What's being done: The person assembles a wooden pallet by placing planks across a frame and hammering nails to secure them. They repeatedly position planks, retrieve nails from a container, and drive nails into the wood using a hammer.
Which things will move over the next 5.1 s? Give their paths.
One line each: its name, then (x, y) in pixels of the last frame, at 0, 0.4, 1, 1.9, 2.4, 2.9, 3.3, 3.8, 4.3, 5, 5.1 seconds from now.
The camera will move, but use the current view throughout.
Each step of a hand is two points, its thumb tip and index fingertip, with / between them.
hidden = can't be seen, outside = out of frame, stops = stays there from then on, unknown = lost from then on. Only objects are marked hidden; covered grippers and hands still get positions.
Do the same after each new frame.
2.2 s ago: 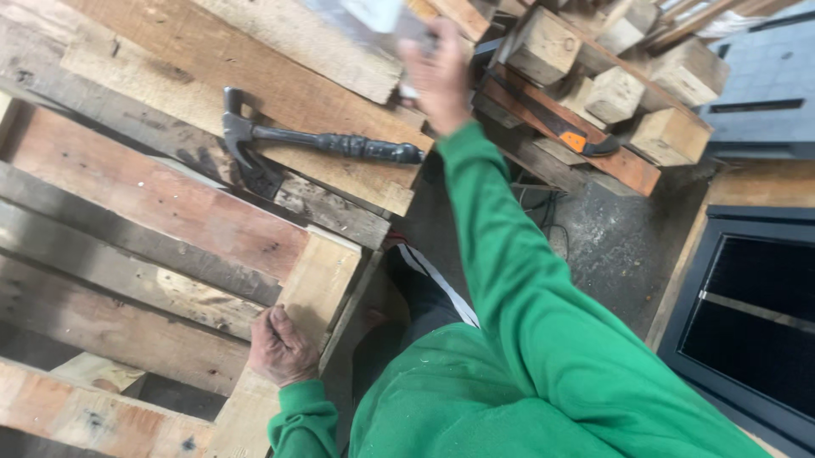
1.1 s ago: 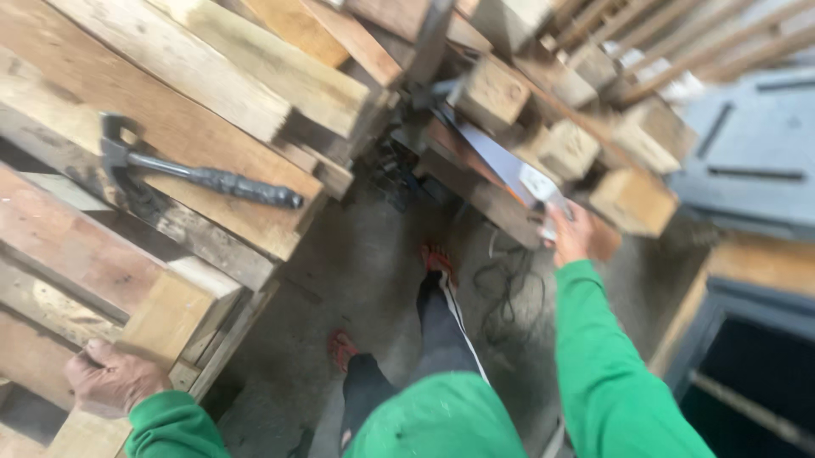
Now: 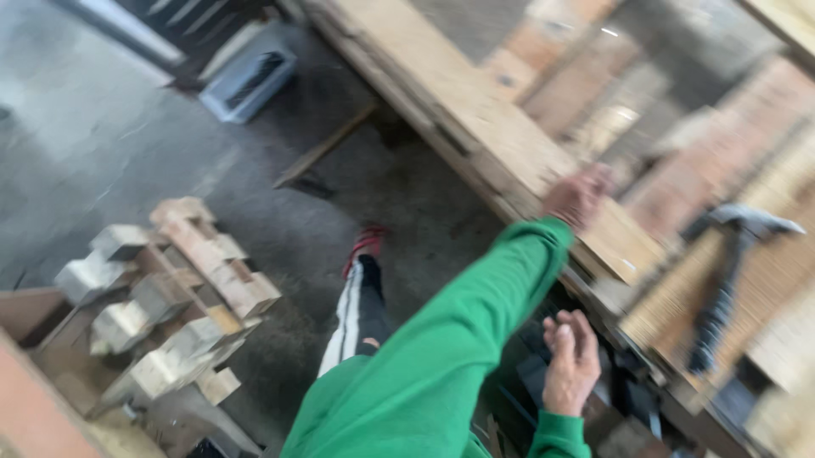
black claw hammer: (728, 274) (728, 274) (728, 274) (728, 274) (717, 289) (700, 269) (732, 285) (719, 268) stops
pale plank with chipped end: (783, 337) (783, 337) (783, 337) (783, 337) (783, 337) (783, 337) (783, 337) outside outside outside outside
long pale yellowish plank: outside outside outside outside outside outside outside outside outside outside (810, 246)
left hand: (614, 175)/(609, 165) (329, 124)/(341, 126) (263, 77)/(288, 96) (614, 186)/(607, 167) (604, 193)/(599, 174) (710, 280)/(727, 257) (716, 286)/(738, 258) (770, 343)/(775, 312) outside/(807, 326) (802, 297)/(777, 280) (798, 301)/(774, 274)
right hand: (566, 330)/(576, 314) (341, 139)/(347, 127) (366, 167)/(370, 171) (690, 269)/(701, 262) (684, 316)/(714, 314) (658, 285)/(685, 285) (677, 314)/(696, 311) (759, 331)/(780, 349) (783, 340)/(808, 336) (688, 331)/(689, 337) (689, 329)/(690, 333)

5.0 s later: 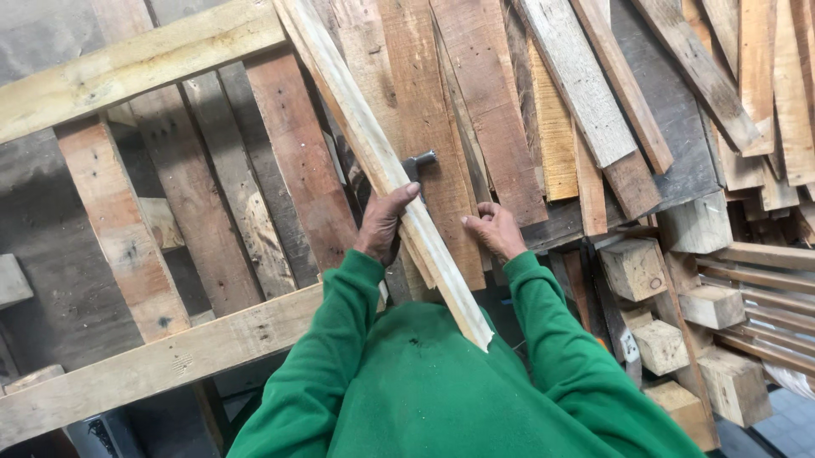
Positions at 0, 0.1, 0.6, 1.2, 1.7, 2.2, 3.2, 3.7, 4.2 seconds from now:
pale plank with chipped end: (350, 127) (352, 130) (366, 127) (132, 256) (59, 271) outside (68, 335) stops
long pale yellowish plank: (376, 153) (376, 152) (388, 145) (193, 247) (345, 249) (87, 239) (187, 287) stops
reddish-brown plank: (488, 102) (488, 102) (486, 81) (258, 128) (164, 159) (164, 159) (198, 165) (147, 174) (135, 170)
left hand: (413, 190)/(408, 177) (417, 192)/(406, 173) (432, 188)/(411, 167) (322, 294)/(297, 262) (265, 263)/(203, 253) (125, 317)/(100, 239) (89, 225)/(42, 164) (82, 207)/(31, 152) (86, 205)/(48, 150)
right hand: (467, 221)/(481, 209) (463, 223)/(474, 212) (551, 187)/(564, 169) (376, 206)/(366, 182) (326, 237)/(323, 220) (247, 286)/(217, 251) (318, 132)/(339, 117) (317, 105)/(323, 95) (316, 90)/(326, 87)

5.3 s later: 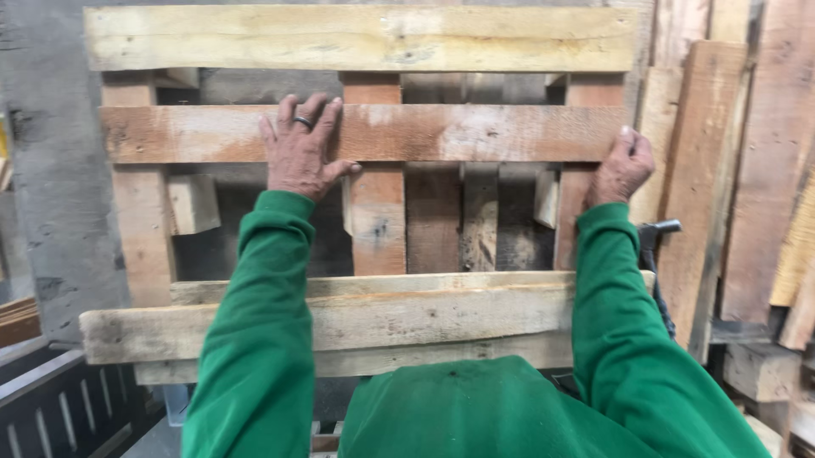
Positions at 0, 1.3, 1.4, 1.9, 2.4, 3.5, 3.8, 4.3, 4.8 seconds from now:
pale plank with chipped end: (337, 323) (337, 323) (336, 330) (362, 294) (368, 224) (377, 216) (372, 223) (408, 218) (408, 218)
long pale yellowish plank: (407, 284) (407, 284) (407, 284) (407, 284) (407, 284) (407, 284) (407, 284) (420, 304) (456, 308)
reddish-brown plank: (369, 134) (381, 121) stops
left hand: (357, 175)/(337, 102) (415, 296)/(418, 250) (426, 354)/(432, 295) (432, 313)/(441, 254) (468, 259)/(467, 199) (316, 220)/(326, 237) (318, 235)/(325, 239) (471, 303)/(472, 276) (482, 305)/(474, 276)
right hand: (626, 129)/(615, 132) (663, 204)/(651, 195) (654, 254)/(645, 265) (593, 272)/(601, 255) (601, 213)/(602, 202) (608, 206)/(608, 203) (611, 225)/(612, 220) (654, 302)/(656, 293) (686, 293)/(693, 277)

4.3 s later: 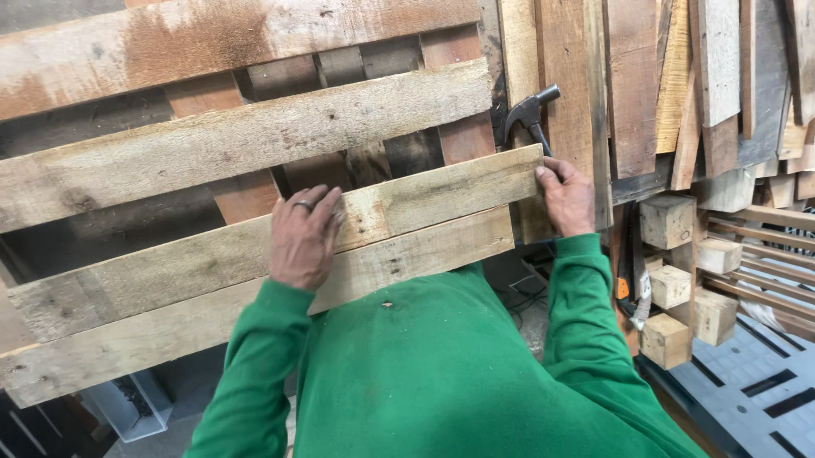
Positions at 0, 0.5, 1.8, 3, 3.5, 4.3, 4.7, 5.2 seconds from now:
pale plank with chipped end: (248, 140) (248, 140) (248, 140) (248, 140) (229, 142) (246, 131) stops
long pale yellowish plank: (299, 232) (322, 221) (276, 234) (267, 219) (253, 217) (253, 217) (268, 210) (263, 191)
left hand: (346, 214)/(339, 185) (351, 211)/(339, 184) (327, 259)/(310, 194) (317, 227)/(276, 171) (286, 174)/(263, 118) (336, 229)/(313, 164) (351, 232)/(344, 178) (366, 192)/(345, 140)
right hand: (542, 166)/(544, 158) (560, 144)/(565, 127) (504, 157)/(501, 151) (503, 142)/(505, 133) (486, 82)/(490, 80) (506, 111)/(504, 106) (503, 141)/(502, 146) (506, 115)/(506, 110)

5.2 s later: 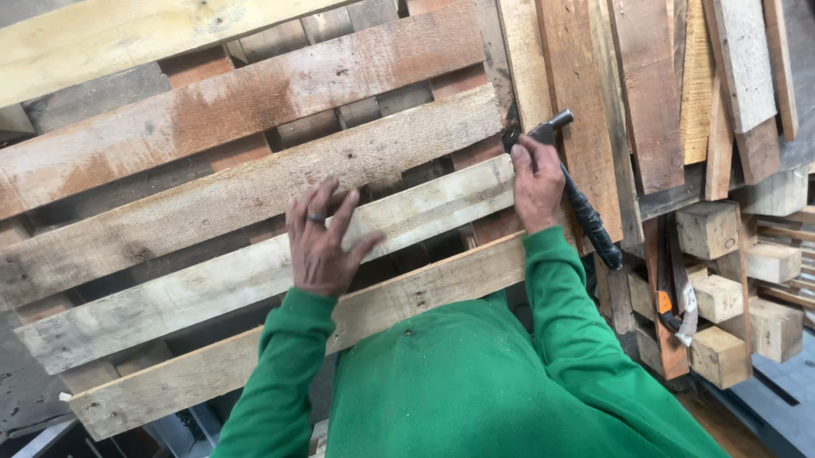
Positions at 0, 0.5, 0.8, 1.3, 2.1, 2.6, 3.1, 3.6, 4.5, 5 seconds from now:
long pale yellowish plank: (280, 261) (291, 217) (291, 217) (291, 217) (312, 258) (309, 259) (299, 261) (298, 274) stops
reddish-brown plank: (236, 108) (240, 113) (240, 102) (259, 83) (275, 131) stops
left hand: (381, 239)/(357, 194) (343, 122)/(329, 54) (400, 113)/(372, 41) (443, 94)/(432, 15) (471, 230)/(467, 173) (469, 225)/(466, 166) (469, 227)/(468, 167) (502, 210)/(495, 149) (496, 212)/(465, 176) (350, 442)/(332, 437)
right hand: (515, 149)/(515, 143) (485, 48)/(485, 47) (482, 48)/(483, 46) (486, 47)/(486, 45) (518, 174)/(518, 172) (511, 172)/(513, 168) (512, 173)/(512, 167) (497, 108)/(497, 95) (479, 182)/(473, 167) (351, 428)/(344, 400)

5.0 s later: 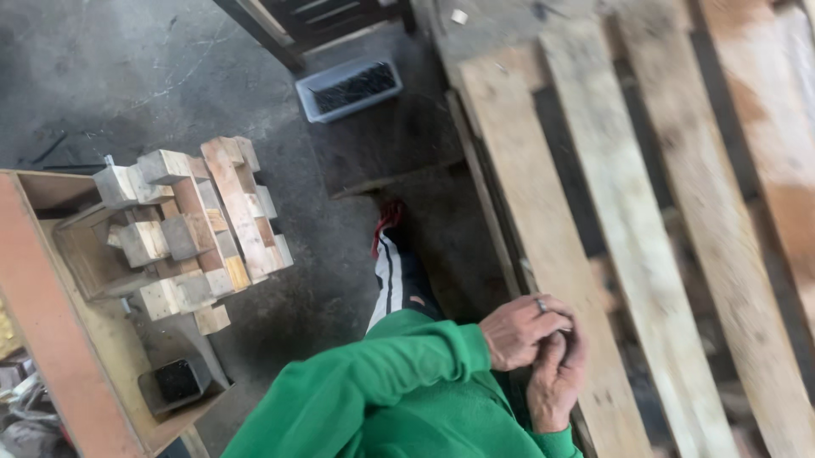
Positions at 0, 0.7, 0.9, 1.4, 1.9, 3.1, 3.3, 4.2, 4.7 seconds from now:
handful of dark nails: hidden hidden hidden hidden (381, 216) (370, 219) (374, 219) (367, 216) (359, 217)
left hand: (553, 341)/(568, 327) (320, 213)/(318, 209) (336, 229)/(333, 224) (356, 209)/(356, 207) (372, 201)/(377, 207) (363, 210)/(370, 209) (364, 213)/(365, 205) (356, 202)/(363, 199) (337, 203)/(356, 206)
right hand: (558, 334)/(568, 313) (350, 204)/(346, 193) (362, 223)/(360, 208) (381, 225)/(382, 217) (383, 232)/(382, 227) (375, 229)/(375, 220) (387, 226)/(385, 212) (372, 224)/(377, 224) (391, 228)/(392, 228)

